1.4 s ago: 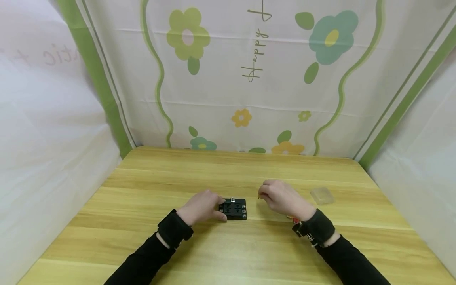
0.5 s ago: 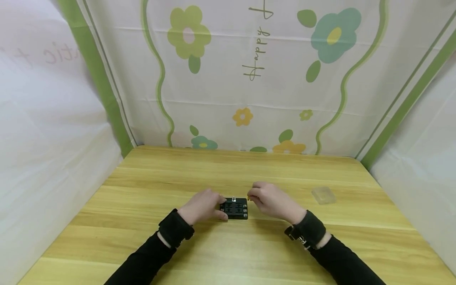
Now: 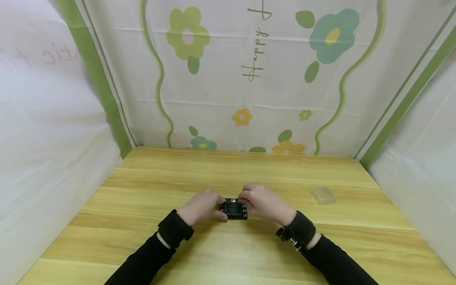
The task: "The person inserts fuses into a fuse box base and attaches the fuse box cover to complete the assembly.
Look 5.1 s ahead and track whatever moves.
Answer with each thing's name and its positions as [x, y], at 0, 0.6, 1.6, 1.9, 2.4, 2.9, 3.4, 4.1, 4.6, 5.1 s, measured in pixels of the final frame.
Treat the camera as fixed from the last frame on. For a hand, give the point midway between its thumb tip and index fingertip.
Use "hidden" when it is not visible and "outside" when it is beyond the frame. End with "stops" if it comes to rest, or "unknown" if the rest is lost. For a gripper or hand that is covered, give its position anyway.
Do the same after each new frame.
orange blade fuse: [239, 201] [231, 203] [225, 202] [226, 202] [225, 203] [225, 203] [226, 202] hidden hidden hidden
right hand: [240, 204] [232, 207] [226, 209] [227, 211] [227, 211] [229, 210] stops

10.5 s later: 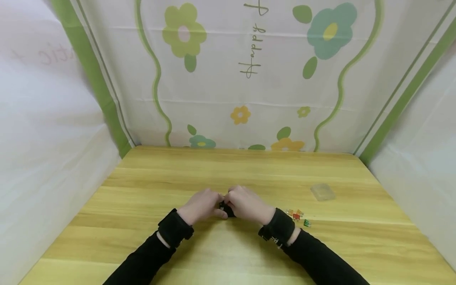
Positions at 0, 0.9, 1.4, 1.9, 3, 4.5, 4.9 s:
right hand: [228, 207] [232, 205] [243, 198] [263, 192] [275, 197] [292, 204] [292, 206]

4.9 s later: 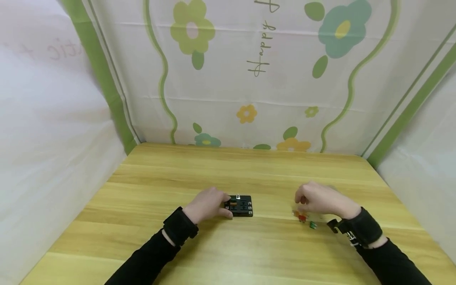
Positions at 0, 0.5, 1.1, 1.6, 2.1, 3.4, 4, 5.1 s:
right hand: [299, 208] [300, 209] [303, 213] stops

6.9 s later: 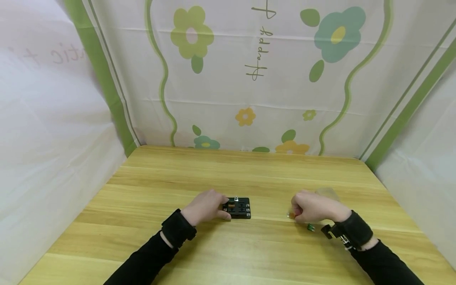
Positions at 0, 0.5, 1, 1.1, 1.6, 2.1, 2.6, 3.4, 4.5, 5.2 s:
red blade fuse: [294, 215] [291, 212] [287, 208] [287, 207] [284, 204] [281, 203] [277, 202] [265, 202] [251, 206] [238, 207]
right hand: [302, 218] [294, 218] [288, 211] [288, 210] [286, 209] [282, 206] [278, 205] [266, 205] [251, 209] [238, 211]

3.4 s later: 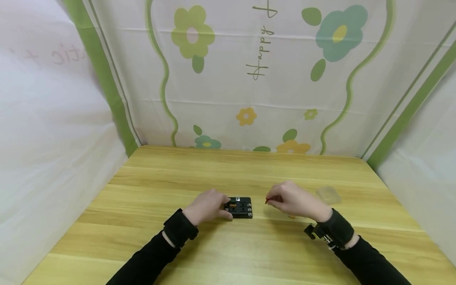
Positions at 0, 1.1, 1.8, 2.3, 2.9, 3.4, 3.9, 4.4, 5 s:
red blade fuse: [266, 202] [252, 206] [240, 207] [235, 206] [235, 206] [234, 206] [234, 205] [233, 208] [232, 210]
right hand: [268, 205] [253, 209] [240, 211] [236, 210] [235, 212] [234, 210] [235, 211] [234, 213] [232, 214]

